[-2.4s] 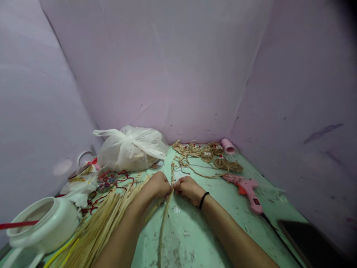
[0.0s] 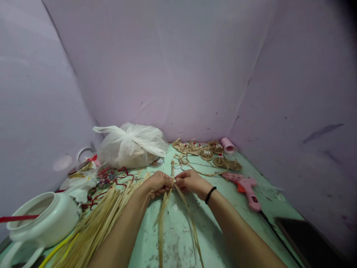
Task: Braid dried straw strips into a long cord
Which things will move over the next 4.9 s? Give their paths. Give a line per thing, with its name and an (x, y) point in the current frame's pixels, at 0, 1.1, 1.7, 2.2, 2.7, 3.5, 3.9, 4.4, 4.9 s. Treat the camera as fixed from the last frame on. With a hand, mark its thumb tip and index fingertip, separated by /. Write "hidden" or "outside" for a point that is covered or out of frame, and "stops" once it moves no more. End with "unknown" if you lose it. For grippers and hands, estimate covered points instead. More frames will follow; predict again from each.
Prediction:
straw braid with loose strip ends: (173, 182) (173, 176) (173, 185) (174, 188) (172, 187) (172, 187) (173, 190) (174, 187) (174, 186)
left hand: (174, 186)/(169, 187) (182, 201)/(181, 196) (174, 188)/(177, 190) (172, 192)/(172, 193) (172, 189)/(170, 191) (172, 193)/(172, 194) (175, 192)/(171, 195) (176, 191)/(174, 195) (176, 192)/(174, 196)
right hand: (176, 182)/(176, 184) (179, 190)/(180, 187) (175, 187)/(177, 188) (178, 191)/(179, 193) (177, 195)/(176, 197) (178, 192)/(175, 194) (178, 189)/(174, 190) stops

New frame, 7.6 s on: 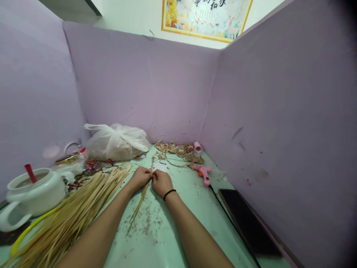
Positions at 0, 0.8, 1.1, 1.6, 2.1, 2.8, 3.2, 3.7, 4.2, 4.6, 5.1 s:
straw braid with loose strip ends: (152, 173) (151, 174) (152, 175) (152, 176) (152, 165) (152, 175) (154, 176) (154, 177) (154, 177) stops
pink hot glue gun: (203, 172) (203, 172) (203, 172) (203, 172) (203, 172) (203, 172) (203, 172) (203, 172) (203, 172) (202, 173) (212, 159)
left hand: (151, 176)/(150, 180) (151, 176)/(151, 180) (152, 177)/(151, 181) (150, 179)/(151, 182) (157, 183)/(157, 180) (153, 177)/(151, 177) unknown
right hand: (155, 176)/(152, 177) (155, 176)/(152, 176) (156, 176)/(153, 179) (156, 177)/(155, 179) (156, 176)/(158, 176) (155, 175)/(154, 178) (157, 177)/(155, 179) (158, 178)/(157, 180) (166, 178)/(165, 179) (203, 179)/(207, 176) (204, 170)/(207, 167)

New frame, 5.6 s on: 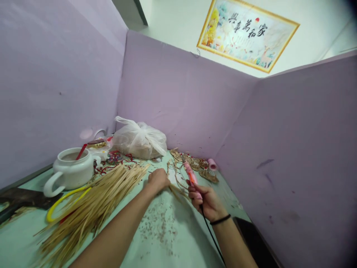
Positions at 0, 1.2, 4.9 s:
pink hot glue gun: (192, 179) (215, 178) hidden
left hand: (166, 182)/(165, 181) (164, 168)/(162, 175) (170, 178)/(165, 177)
right hand: (193, 185)/(191, 183) (222, 193)/(215, 189) unknown

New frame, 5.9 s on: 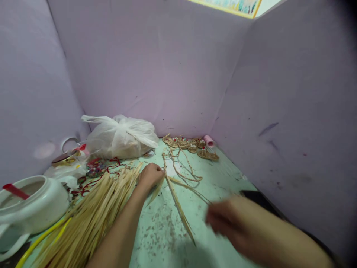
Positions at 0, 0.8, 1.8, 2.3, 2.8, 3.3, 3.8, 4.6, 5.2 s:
left hand: (163, 173)/(162, 176) (165, 178)/(166, 174) (164, 180)/(166, 180) (164, 176)/(164, 180) (169, 180)/(167, 182) (163, 172)/(165, 172) (167, 179)/(166, 178) (165, 175)/(161, 177) (167, 180)/(166, 181)
right hand: (202, 193)/(201, 195) (169, 178)/(168, 176) (167, 177)/(171, 178) (167, 176)/(169, 178) (170, 178)/(169, 177) (169, 175)/(172, 176) (170, 178)/(169, 178) (170, 172)/(170, 172) (170, 178)/(169, 177)

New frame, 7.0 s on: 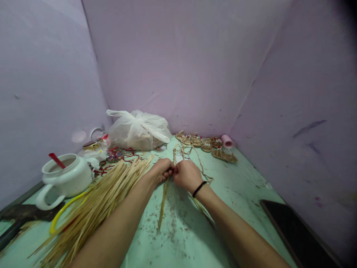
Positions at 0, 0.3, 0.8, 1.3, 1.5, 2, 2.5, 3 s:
left hand: (175, 170)/(171, 170) (175, 171)/(171, 171) (174, 174)/(170, 175) (167, 178)/(167, 178) (167, 177)/(165, 179) (179, 180)/(178, 178) (176, 170)/(178, 172) (177, 174)/(175, 174)
right hand: (176, 173)/(177, 174) (181, 165)/(181, 168) (177, 173)/(180, 173) (177, 173)/(179, 174) (177, 173)/(180, 175) (178, 173)/(181, 172) (178, 172)/(180, 173) (182, 172)/(182, 174)

